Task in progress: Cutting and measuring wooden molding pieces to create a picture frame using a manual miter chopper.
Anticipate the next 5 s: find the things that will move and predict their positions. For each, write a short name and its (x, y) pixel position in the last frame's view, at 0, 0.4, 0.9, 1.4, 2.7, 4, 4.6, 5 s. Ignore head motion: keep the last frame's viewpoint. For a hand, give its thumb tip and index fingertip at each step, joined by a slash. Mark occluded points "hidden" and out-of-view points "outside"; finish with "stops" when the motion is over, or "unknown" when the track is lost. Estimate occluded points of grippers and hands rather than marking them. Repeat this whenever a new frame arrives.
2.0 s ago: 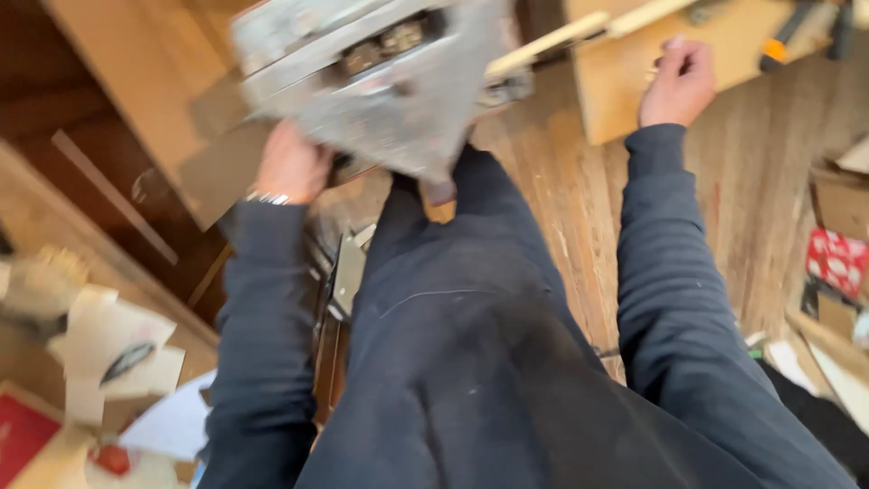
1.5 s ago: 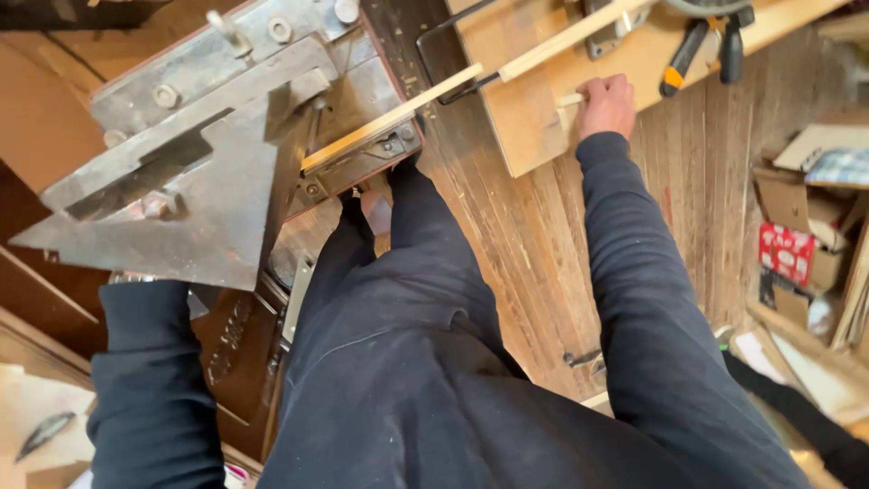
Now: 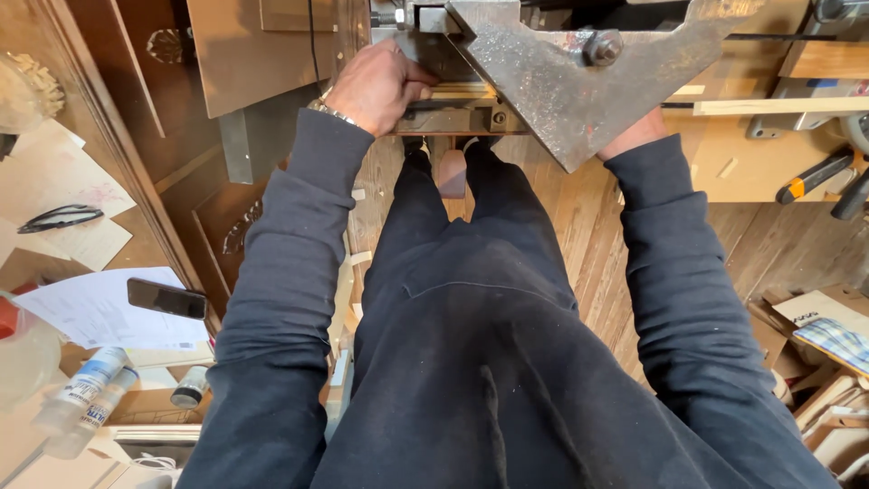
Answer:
light wooden molding strip: (489, 92) (485, 91) (492, 92) (706, 94) (694, 92) (703, 69) stops
left hand: (427, 88)/(429, 79) (423, 88)/(427, 78) (427, 89)/(430, 79) (428, 84)/(433, 74) (426, 81)/(428, 68) (419, 74)/(420, 65) stops
right hand: (582, 111)/(579, 88) (586, 111)/(584, 90) (579, 103)/(579, 77) (574, 99)/(581, 71) (579, 89)/(589, 70) (590, 83)/(589, 62) stops

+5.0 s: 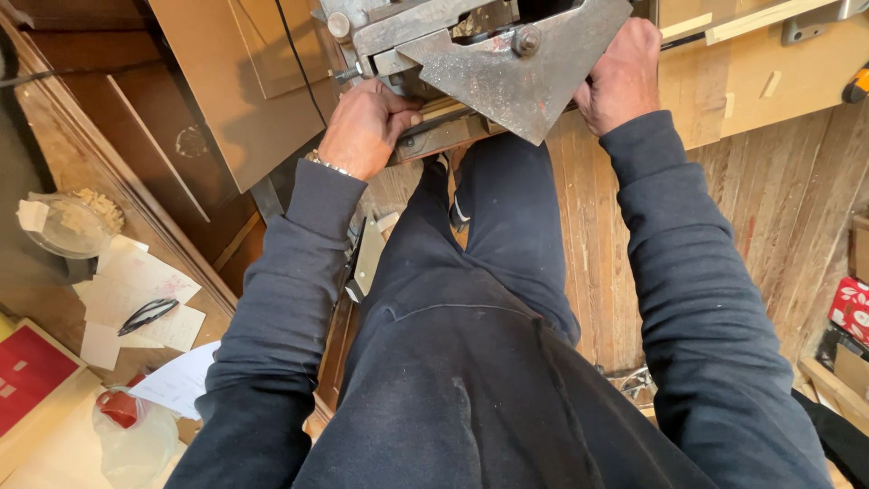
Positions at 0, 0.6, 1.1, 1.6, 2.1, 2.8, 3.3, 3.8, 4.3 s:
light wooden molding strip: (675, 27) (670, 29) (671, 25) (670, 29) (663, 31) (470, 100) (465, 99) (465, 98) (453, 100)
right hand: (572, 71)/(566, 58) (569, 73)/(566, 57) (565, 72)/(561, 58) (567, 75)/(561, 61) (561, 77)/(559, 61) (562, 77)/(559, 62) (564, 75)/(560, 62) (556, 76)/(553, 61) (555, 77)/(562, 62)

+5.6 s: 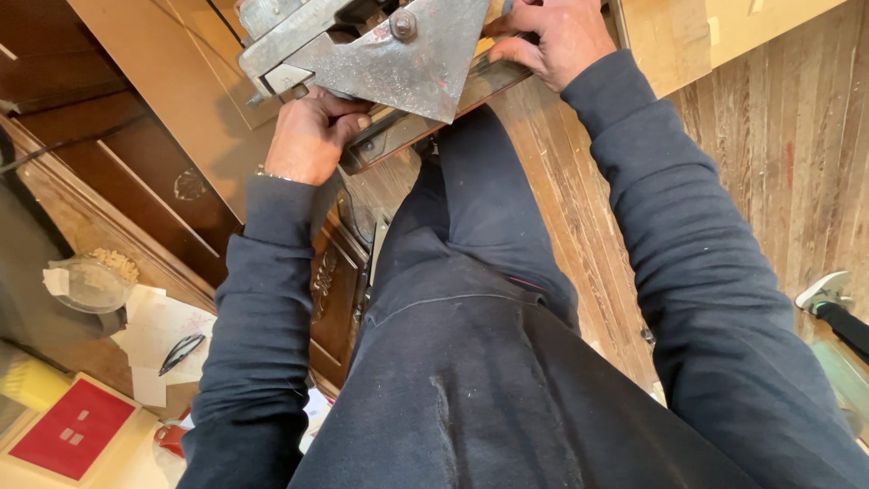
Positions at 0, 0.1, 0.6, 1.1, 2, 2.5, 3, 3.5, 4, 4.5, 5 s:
light wooden molding strip: (481, 48) (482, 46) (483, 46) (386, 103) (400, 99) (398, 99) (399, 96) (400, 96) (409, 116) outside outside
right hand: (496, 59)/(499, 32) (495, 58)/(499, 32) (494, 56)/(498, 33) (494, 57)/(504, 36) (503, 58)/(498, 41) (500, 58)/(496, 43) (507, 59)/(504, 45) (504, 53)/(498, 42) (508, 65)/(523, 47) (512, 57)/(509, 33) (512, 55)/(506, 32)

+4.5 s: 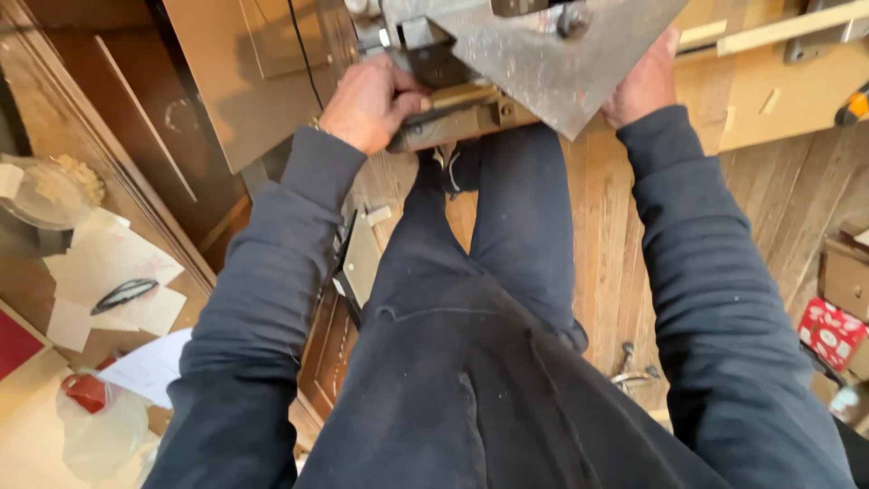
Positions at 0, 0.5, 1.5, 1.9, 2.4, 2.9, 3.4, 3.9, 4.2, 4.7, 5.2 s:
light wooden molding strip: (693, 35) (697, 35) (696, 25) (699, 25) (707, 39) (745, 88) (771, 121) (721, 120) stops
light wooden molding strip: (459, 96) (458, 96) (455, 95) (454, 94) (456, 98) (513, 104) (553, 108) (580, 99) (491, 113) (493, 114) (492, 91)
left hand: (423, 100)/(421, 88) (425, 105)/(421, 84) (425, 103)/(422, 92) (425, 104)/(423, 91) (427, 106)/(424, 93) (423, 105)/(420, 94) (389, 133)/(390, 123) (420, 126)/(427, 100) (459, 120)/(454, 112) (455, 104)/(456, 102) (449, 84)/(450, 82)

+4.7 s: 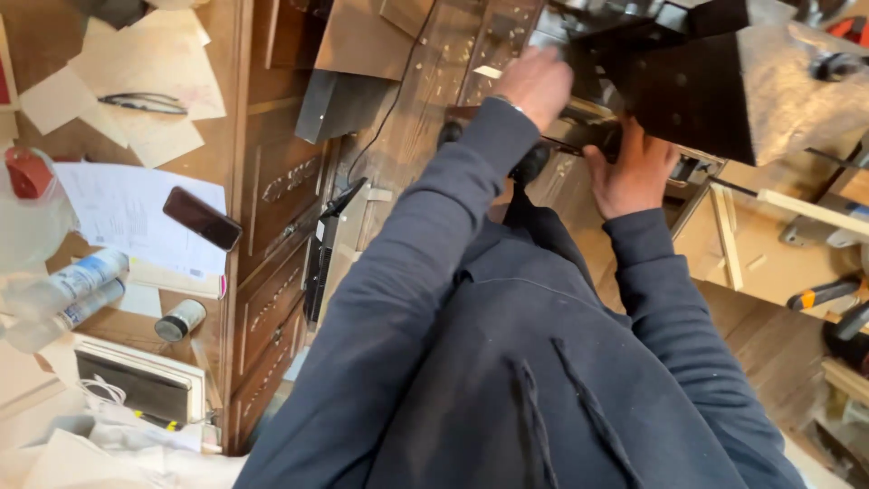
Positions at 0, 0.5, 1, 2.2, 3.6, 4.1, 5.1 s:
left hand: (559, 82)/(557, 83) (560, 64)/(560, 65) (561, 66)/(559, 65) (557, 70)/(556, 67) (555, 103)/(549, 94) stops
right hand: (590, 148)/(625, 111) (612, 108)/(622, 95) (612, 103)/(616, 92) (608, 108)/(610, 96) (596, 132)/(601, 115) (594, 134)/(600, 121) (689, 167)/(722, 154)

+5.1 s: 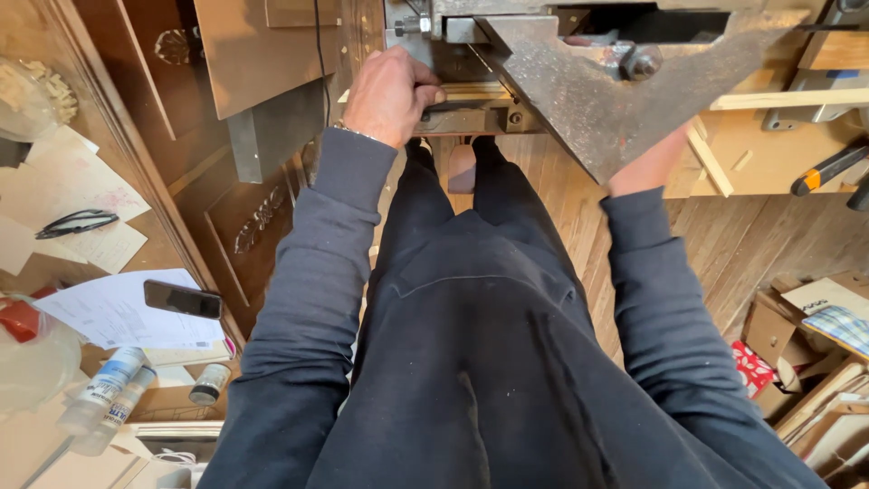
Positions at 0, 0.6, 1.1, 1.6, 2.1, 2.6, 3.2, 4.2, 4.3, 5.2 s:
right hand: (612, 106)/(644, 79) (642, 44)/(672, 32) (645, 42)/(653, 41) (665, 50)/(653, 44) (678, 31)/(675, 47) (685, 29)/(674, 44) (696, 18)/(682, 38) (694, 22)/(682, 38) (695, 23)/(683, 38) (680, 30)/(672, 51)

